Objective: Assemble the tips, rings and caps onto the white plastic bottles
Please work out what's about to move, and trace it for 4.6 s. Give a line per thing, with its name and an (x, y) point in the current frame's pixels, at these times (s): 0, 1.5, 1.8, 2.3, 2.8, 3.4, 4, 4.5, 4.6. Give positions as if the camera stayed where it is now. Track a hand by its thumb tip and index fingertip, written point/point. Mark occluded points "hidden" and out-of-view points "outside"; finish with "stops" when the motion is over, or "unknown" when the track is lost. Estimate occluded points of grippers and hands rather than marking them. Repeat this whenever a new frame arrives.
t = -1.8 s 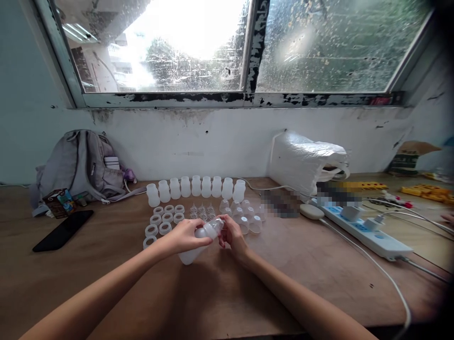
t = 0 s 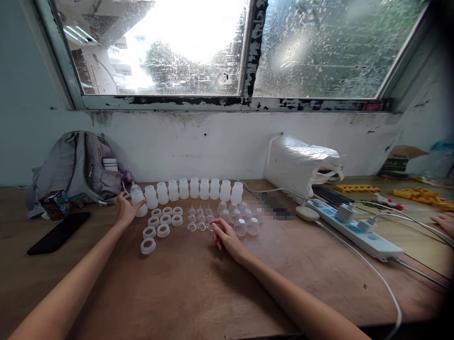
white screw ring: (163, 230) (194, 244) (196, 250) (194, 248) (194, 248) (199, 243) (201, 245) (203, 242) (191, 234)
clear silicone tip: (211, 226) (204, 247) (198, 248) (195, 248) (196, 248) (200, 240) (201, 245) (203, 242) (194, 235)
left hand: (145, 199)/(125, 191) (194, 251)/(198, 237) (198, 258)/(201, 245) (197, 256)/(199, 244) (197, 256)/(199, 245) (192, 238)/(199, 231) (199, 252)/(203, 241) (199, 248)/(202, 237) (190, 235)/(194, 229)
right hand: (214, 224)/(210, 226) (201, 254)/(201, 253) (210, 246)/(200, 242) (209, 246)/(199, 242) (209, 246)/(199, 243) (202, 243)/(206, 244) (204, 245)/(210, 249) (203, 242)/(209, 244) (199, 243)/(203, 239)

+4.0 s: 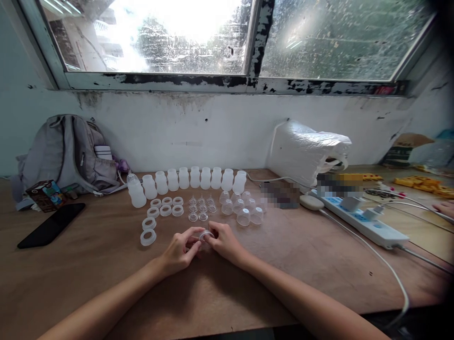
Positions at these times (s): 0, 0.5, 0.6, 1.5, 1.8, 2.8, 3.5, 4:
white plastic bottle: (149, 187) (149, 187) (149, 187) (149, 187) (151, 188) (194, 221) (190, 226) (191, 231)
white screw ring: (205, 236) (208, 233) (194, 225) (199, 227) (202, 221) (206, 216) (206, 220) (208, 226)
clear silicone tip: (204, 235) (207, 232) (197, 226) (205, 230) (208, 222) (212, 216) (213, 217) (214, 224)
left hand: (203, 244)/(207, 232) (203, 239)/(206, 228) (193, 226)/(197, 219) (197, 232)/(199, 220) (160, 179)/(159, 177) (201, 227)/(192, 202) (195, 234)/(194, 218) (195, 239)/(197, 221)
right hand: (207, 235)/(214, 239) (207, 232)/(213, 235) (202, 234)/(206, 229) (207, 231)/(208, 236) (210, 224)/(209, 227) (215, 217)/(213, 219) (218, 217)/(214, 217) (217, 215)/(226, 233)

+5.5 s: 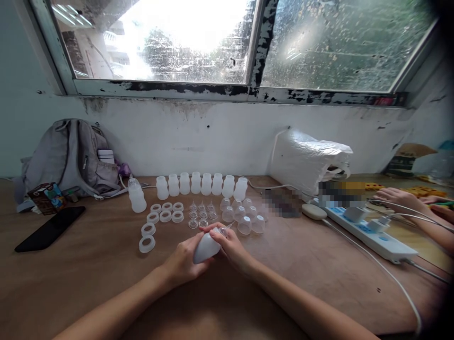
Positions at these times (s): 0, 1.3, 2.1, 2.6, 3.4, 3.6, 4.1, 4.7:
white plastic bottle: (206, 248) (193, 235) (194, 241) (197, 248) (203, 242) (206, 233) (203, 236) (203, 239)
white screw ring: (218, 234) (207, 229) (208, 236) (214, 243) (217, 236) (216, 223) (203, 222) (206, 221)
clear silicone tip: (225, 230) (214, 226) (216, 234) (220, 242) (222, 234) (220, 218) (202, 215) (205, 214)
clear dome cap: (244, 225) (237, 227) (216, 235) (219, 242) (221, 234) (219, 220) (202, 217) (206, 217)
left hand: (213, 261)/(213, 235) (199, 244)/(197, 222) (199, 250)/(201, 228) (204, 258)/(204, 232) (207, 250)/(207, 229) (202, 240)/(206, 223) (207, 248)/(201, 223) (206, 221)/(206, 207)
right hand: (212, 231)/(206, 230) (238, 223)/(233, 221) (221, 224)/(217, 230) (224, 226)/(218, 239) (222, 220)/(218, 227) (224, 217)/(215, 217) (212, 238)/(206, 226) (210, 240)/(206, 232)

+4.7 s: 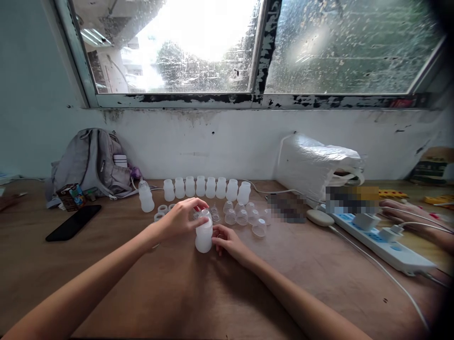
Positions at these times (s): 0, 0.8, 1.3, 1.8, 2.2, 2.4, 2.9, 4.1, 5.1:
white plastic bottle: (204, 237) (162, 188) (158, 189) (154, 189) stops
white screw ring: (205, 220) (160, 180) (156, 181) stops
white screw ring: (182, 217) (182, 217) (182, 217) (182, 217) (182, 217) (185, 219) (198, 227) (212, 236) (213, 238)
clear silicone tip: (205, 213) hidden hidden hidden (153, 178) stops
clear silicone tip: (206, 223) (206, 223) (206, 223) (206, 223) (206, 223) (206, 223) (211, 228) (214, 236) (215, 237)
clear dome cap: (205, 216) (159, 176) (155, 177) stops
left hand: (206, 220)/(207, 208) (164, 176)/(161, 174) (159, 178)/(156, 176) (161, 178)/(160, 174) (186, 220)/(184, 215) (187, 222)/(188, 219) (197, 224)/(198, 230) (211, 240)/(216, 231) (210, 236)/(215, 229)
right hand: (211, 240)/(208, 232) (211, 240)/(208, 236) (211, 241)/(208, 239) (211, 242)/(207, 239) (215, 235)/(210, 230) (207, 240)/(204, 225) (213, 232)/(212, 227) (217, 238)/(214, 233) (214, 235)/(217, 240)

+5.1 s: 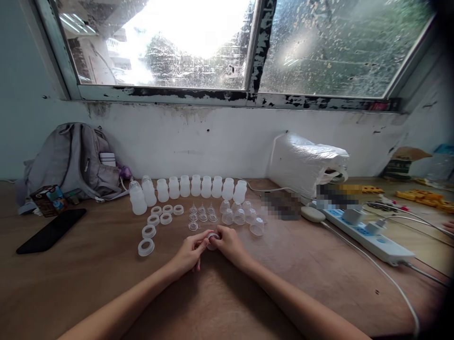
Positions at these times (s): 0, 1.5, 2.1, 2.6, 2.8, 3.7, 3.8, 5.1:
white plastic bottle: (162, 190) (162, 190) (162, 190) (164, 191) (174, 190) (193, 233) (195, 233) (197, 243)
white screw ring: (212, 241) (204, 239) (219, 226) (215, 230) (213, 232) (213, 223) (216, 221) (214, 234)
clear silicone tip: (213, 239) (200, 236) (216, 224) (208, 226) (208, 227) (219, 223) (223, 220) (221, 233)
left hand: (210, 239)/(213, 231) (205, 239)/(204, 234) (171, 195)/(170, 190) (167, 186)/(165, 186) (172, 189)/(169, 186) (201, 243)/(192, 221) (199, 244)/(197, 223) (197, 253)/(199, 234)
right hand: (213, 237)/(216, 242) (207, 248)/(202, 231) (218, 233)/(213, 221) (214, 237)/(209, 223) (212, 238)/(210, 226) (217, 228)/(218, 221) (219, 226)/(220, 219) (219, 225)/(224, 237)

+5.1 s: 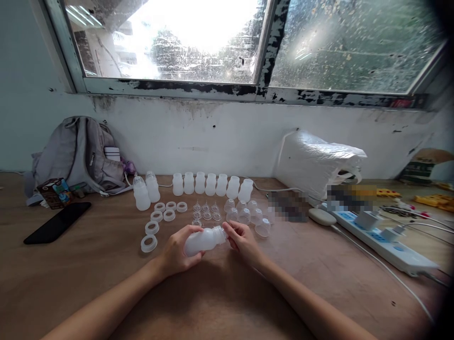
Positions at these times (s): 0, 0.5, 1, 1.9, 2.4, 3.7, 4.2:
white plastic bottle: (201, 242) (199, 241) (199, 245) (212, 263) (211, 261) (198, 237) (198, 241)
white screw ring: (219, 234) (218, 236) (216, 234) (227, 244) (227, 237) (213, 229) (214, 238)
clear silicone tip: (226, 232) (225, 234) (222, 231) (234, 237) (234, 229) (219, 226) (221, 237)
clear dome cap: (263, 227) (263, 227) (263, 227) (263, 227) (263, 227) (228, 220) (220, 237)
left hand: (201, 252)/(204, 232) (200, 254)/(205, 232) (204, 244)/(204, 233) (218, 259)/(225, 258) (217, 252)/(226, 260) (203, 245)/(203, 224) (203, 252)/(204, 230)
right hand: (224, 224)/(229, 237) (225, 223)/(233, 237) (221, 231)/(217, 224) (224, 232)/(211, 228) (224, 229)/(212, 221) (234, 217)/(231, 215) (225, 234)/(220, 230)

